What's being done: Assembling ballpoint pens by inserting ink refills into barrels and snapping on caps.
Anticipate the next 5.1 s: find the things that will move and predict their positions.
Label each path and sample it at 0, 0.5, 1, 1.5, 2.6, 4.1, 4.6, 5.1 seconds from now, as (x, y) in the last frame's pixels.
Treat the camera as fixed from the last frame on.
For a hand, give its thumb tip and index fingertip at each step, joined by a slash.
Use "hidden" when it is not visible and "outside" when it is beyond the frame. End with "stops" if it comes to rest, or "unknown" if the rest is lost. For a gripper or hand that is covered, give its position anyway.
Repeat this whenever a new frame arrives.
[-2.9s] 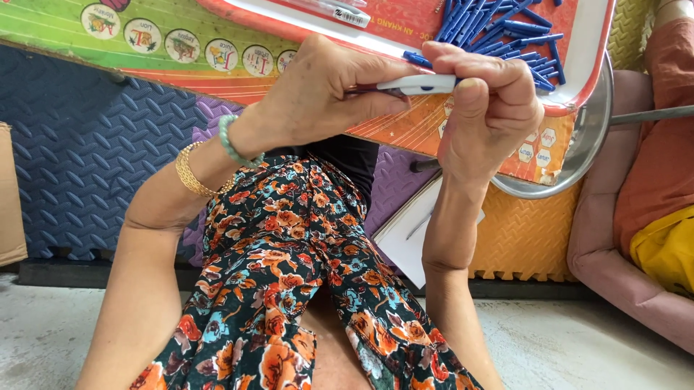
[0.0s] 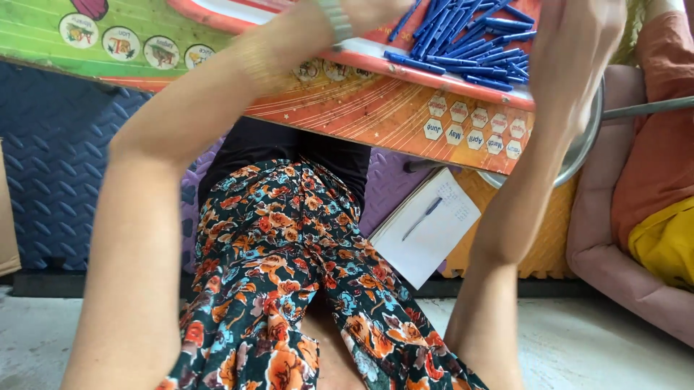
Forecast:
blue ink refill: hidden (462, 129) (445, 146) (446, 203) (502, 91) hidden hidden hidden
small metal spring: hidden (387, 99) (386, 132) (379, 189) (400, 65) hidden hidden hidden
pen barrel with white end: (327, 23) (327, 23) (327, 23) (327, 23) (357, 41) (338, 117) (323, 100) (336, 112)
blue pen plunger: hidden hidden hidden hidden hidden hidden (358, 100) (454, 85)
left hand: (378, 27)/(382, 31) (375, 92)/(375, 89) (375, 127)/(378, 124) (364, 186)/(369, 178) (340, 37)/(338, 34) (331, 128)/(352, 100) (351, 115)/(354, 77) (355, 127)/(369, 83)
right hand: outside (454, 119)/(452, 114) (425, 136)/(421, 139) (398, 192)/(392, 188) (458, 72)/(462, 74) (433, 17)/outside (367, 100)/(366, 90) (477, 89)/(472, 69)

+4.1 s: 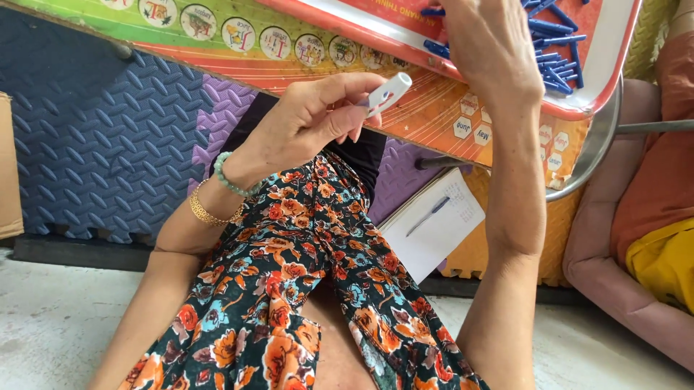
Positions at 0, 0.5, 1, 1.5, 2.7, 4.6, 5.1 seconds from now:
pen barrel with white end: (374, 102) (362, 83) (375, 96) (382, 102) (388, 106) hidden hidden
blue pen plunger: hidden (395, 86) (501, 80) (482, 87) (475, 93) hidden hidden
left hand: (362, 113)/(386, 86) (385, 102)/(393, 62) (389, 115)/(408, 69) (396, 119)/(418, 87) (399, 129)/(417, 95) unknown
right hand: (474, 9)/outside (404, 88)/(404, 76) (527, 86)/(522, 64) (496, 79)/(482, 74) (475, 97)/(514, 79) unknown

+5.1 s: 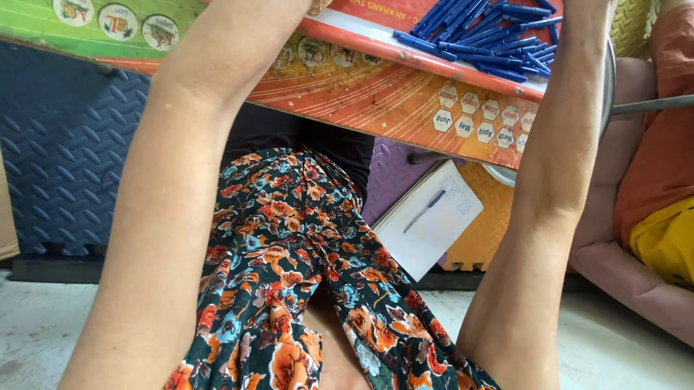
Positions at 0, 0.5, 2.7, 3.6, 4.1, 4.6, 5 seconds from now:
pen barrel with white end: hidden hidden hidden (363, 112) (337, 45) (330, 35) (331, 50)

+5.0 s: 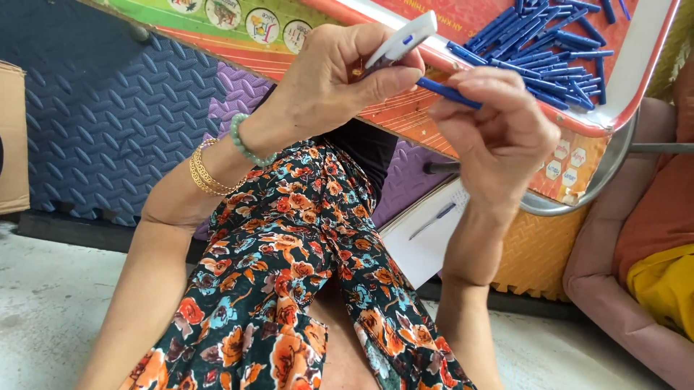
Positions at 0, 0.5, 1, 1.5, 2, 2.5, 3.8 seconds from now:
pen barrel with white end: (388, 52) (397, 80) (395, 83) (403, 92) (407, 95) (413, 88) (659, 183)
blue pen plunger: (455, 95) (511, 74) (496, 78) (492, 90) (498, 94) (491, 87) hidden
left hand: (418, 76)/(415, 78) (411, 103)/(437, 62) (410, 105)/(432, 68) (418, 113)/(441, 82) (421, 114)/(443, 84) (427, 111)/(443, 81) (430, 157)/(449, 98)
right hand: (448, 103)/(459, 87) (574, 75)/(556, 60) (545, 69)/(528, 59) (525, 74)/(517, 77) (524, 85)/(534, 82) (512, 87)/(529, 85) (671, 246)/(691, 242)

